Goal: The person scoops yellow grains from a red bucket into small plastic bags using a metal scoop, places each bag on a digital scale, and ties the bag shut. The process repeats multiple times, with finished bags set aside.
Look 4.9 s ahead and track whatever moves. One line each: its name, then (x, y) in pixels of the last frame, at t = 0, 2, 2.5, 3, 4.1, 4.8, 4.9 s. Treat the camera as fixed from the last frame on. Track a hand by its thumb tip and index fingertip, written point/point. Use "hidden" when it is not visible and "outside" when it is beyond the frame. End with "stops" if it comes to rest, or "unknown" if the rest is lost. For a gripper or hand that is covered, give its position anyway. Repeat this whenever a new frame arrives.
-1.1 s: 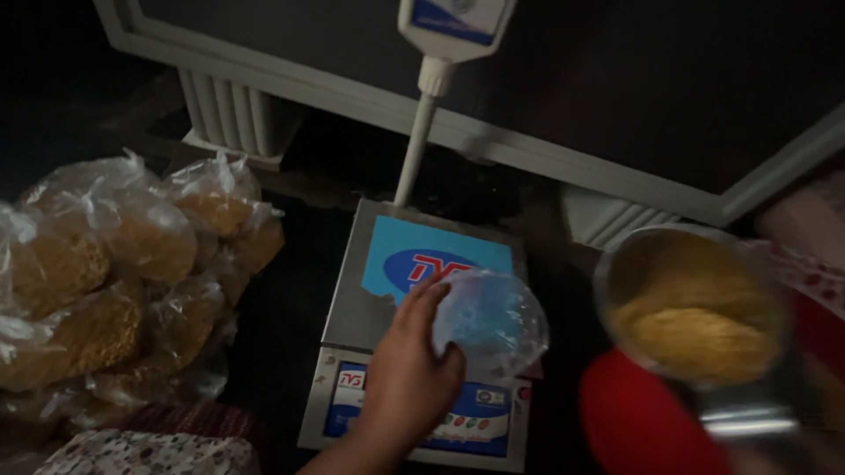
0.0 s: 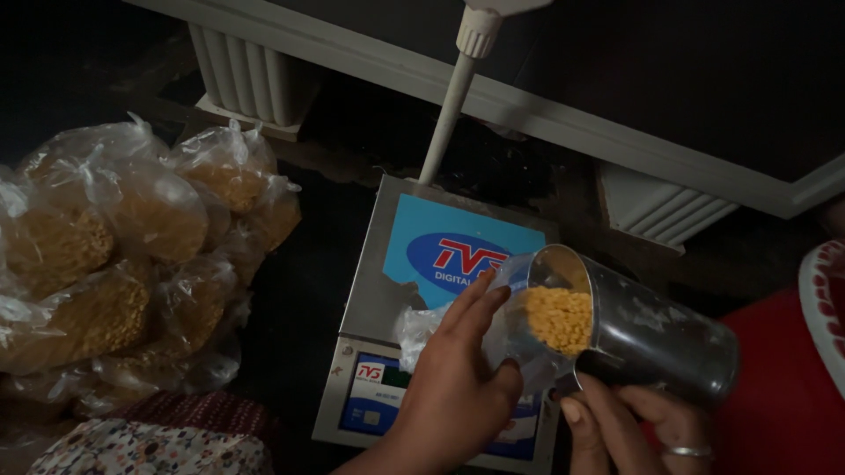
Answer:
metal scoop with handle: (627, 330) hidden hidden outside stops
small clear plastic bag: (482, 336) (507, 392) outside outside outside outside outside
left hand: (507, 381)/(499, 296) (503, 419)/(511, 329) outside/(487, 425) outside/(451, 400) outside (457, 436)/(483, 458) (471, 439)/outside

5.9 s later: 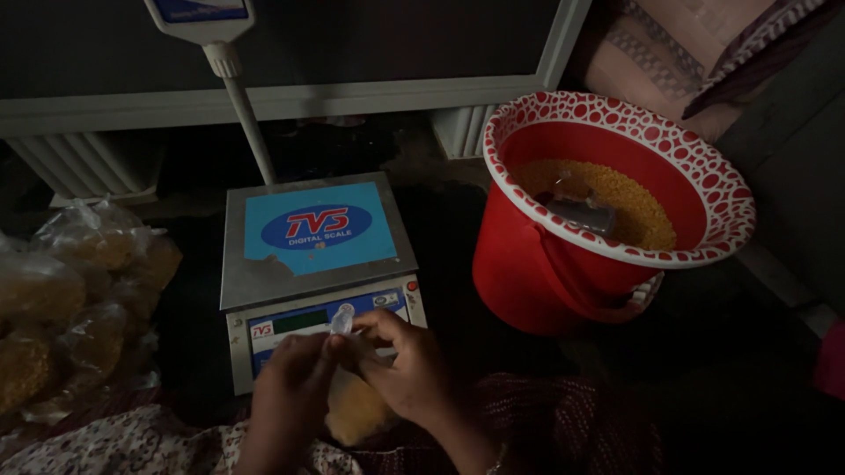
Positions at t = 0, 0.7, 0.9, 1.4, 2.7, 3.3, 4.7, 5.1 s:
left hand: (341, 340)/(345, 349) (343, 368)/(354, 355) (348, 374)/(356, 369) (332, 358)/(352, 363) (360, 370)/(360, 371) (339, 360)/(340, 351) (347, 367)/(344, 360) (323, 381)/(333, 377)
right hand: (340, 352)/(345, 336) (357, 361)/(356, 349) (360, 362)/(359, 350) (360, 360)/(338, 339) (368, 355)/(361, 354) (360, 359)/(364, 354) (362, 368)/(359, 352) (383, 340)/(381, 345)

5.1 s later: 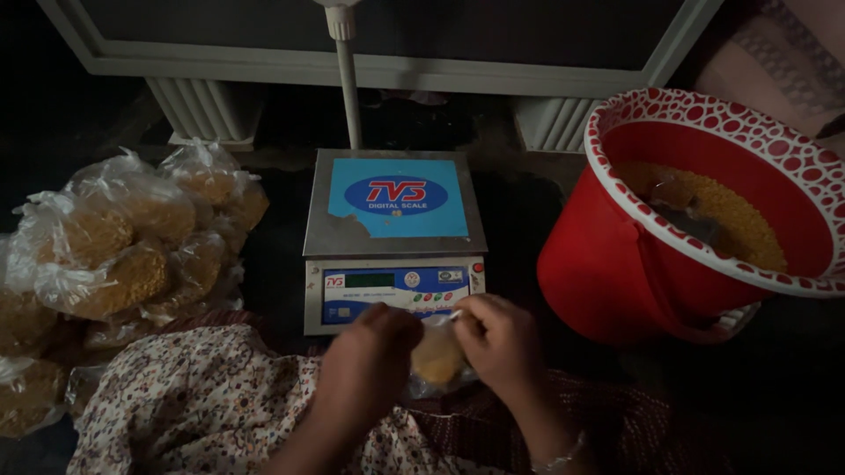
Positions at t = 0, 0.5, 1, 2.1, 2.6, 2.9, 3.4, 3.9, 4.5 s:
small clear plastic bag: (437, 355) (412, 334) hidden hidden hidden hidden hidden hidden hidden
small clear plastic bag: hidden hidden hidden (423, 359) (426, 340) (443, 344) (437, 325) (452, 328) (435, 331)
left hand: (404, 334)/(412, 333) (389, 312)/(380, 311) (193, 269)/(169, 263) (402, 345)/(398, 332) (404, 338)/(401, 327) (417, 347)/(419, 343) (385, 324)/(396, 320) (422, 356)/(386, 310) (389, 327)/(384, 314)
right hand: (459, 311)/(455, 315) (487, 301)/(485, 294) (479, 319)/(477, 316) (446, 368)/(435, 363) (444, 327)/(437, 330) (467, 296)/(459, 292) (476, 294)/(470, 298) (493, 282)/(482, 285) (448, 318)/(458, 287)

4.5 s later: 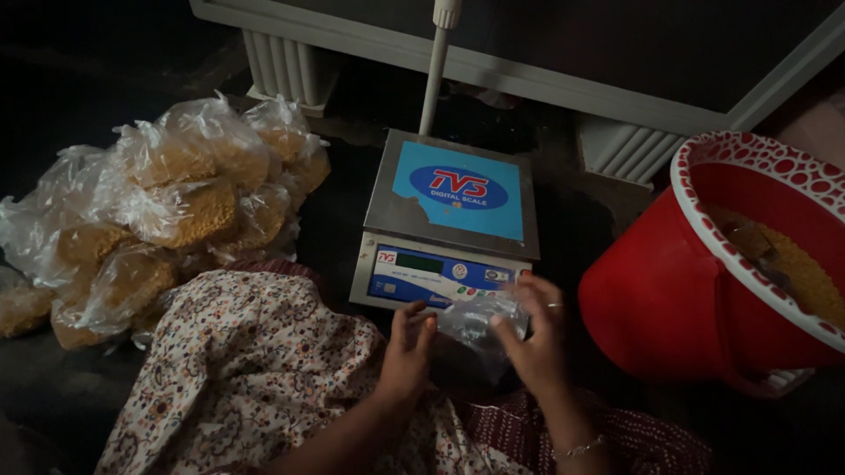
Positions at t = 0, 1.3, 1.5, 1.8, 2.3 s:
left hand: (431, 318)/(425, 305) (414, 313)/(423, 316) (456, 361)/(458, 352) (429, 343)/(438, 312) (438, 358)/(441, 310)
right hand: (491, 321)/(506, 293) (505, 330)/(495, 299) (501, 328)/(495, 298) (486, 332)/(477, 306) (495, 339)/(480, 330)

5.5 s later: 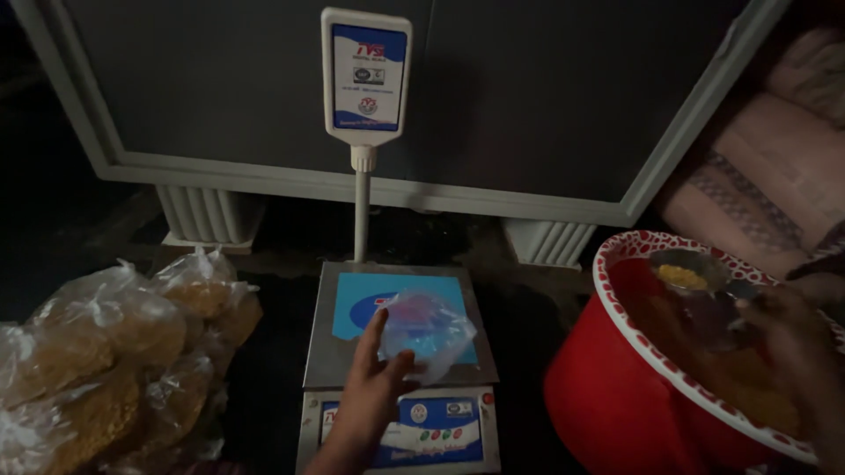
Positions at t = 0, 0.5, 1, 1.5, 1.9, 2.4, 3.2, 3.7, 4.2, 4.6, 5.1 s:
metal scoop with handle: (702, 293) (633, 274) (537, 249) (504, 280) (502, 276) (502, 272) (507, 265) (513, 267) (505, 280) (491, 291) (549, 310)
left hand: (405, 347)/(377, 313) (408, 345)/(382, 307) (407, 346)/(386, 306) (411, 345)/(386, 306) (411, 344)/(387, 306) (412, 344)/(390, 307) (413, 346)/(394, 309) (414, 347)/(395, 307) (414, 350)/(398, 306) stops

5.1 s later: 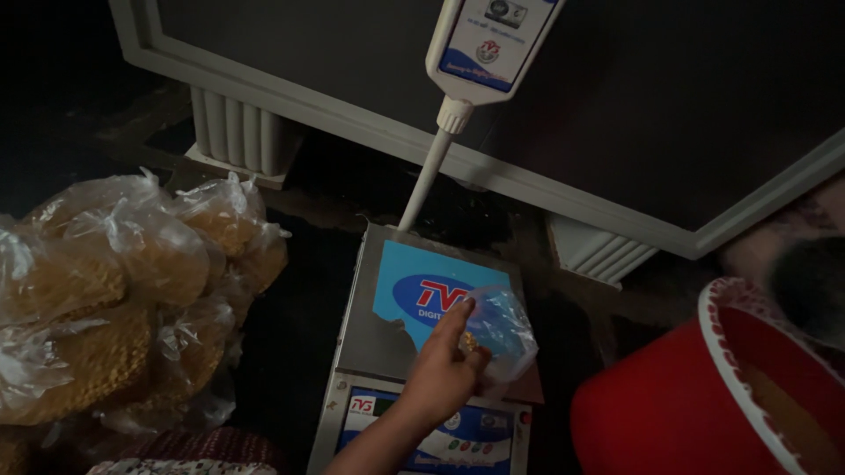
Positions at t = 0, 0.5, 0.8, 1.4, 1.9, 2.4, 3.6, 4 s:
metal scoop with handle: (645, 349) (724, 394) (779, 426) stops
small clear plastic bag: (496, 339) (497, 358) (503, 418) outside outside outside outside outside
left hand: (486, 349)/(469, 296) (471, 378)/(473, 319) (473, 427)/(481, 364) (435, 449)/(445, 430) outside (440, 428)/(468, 451) (523, 455)/(506, 452) outside/(510, 469)

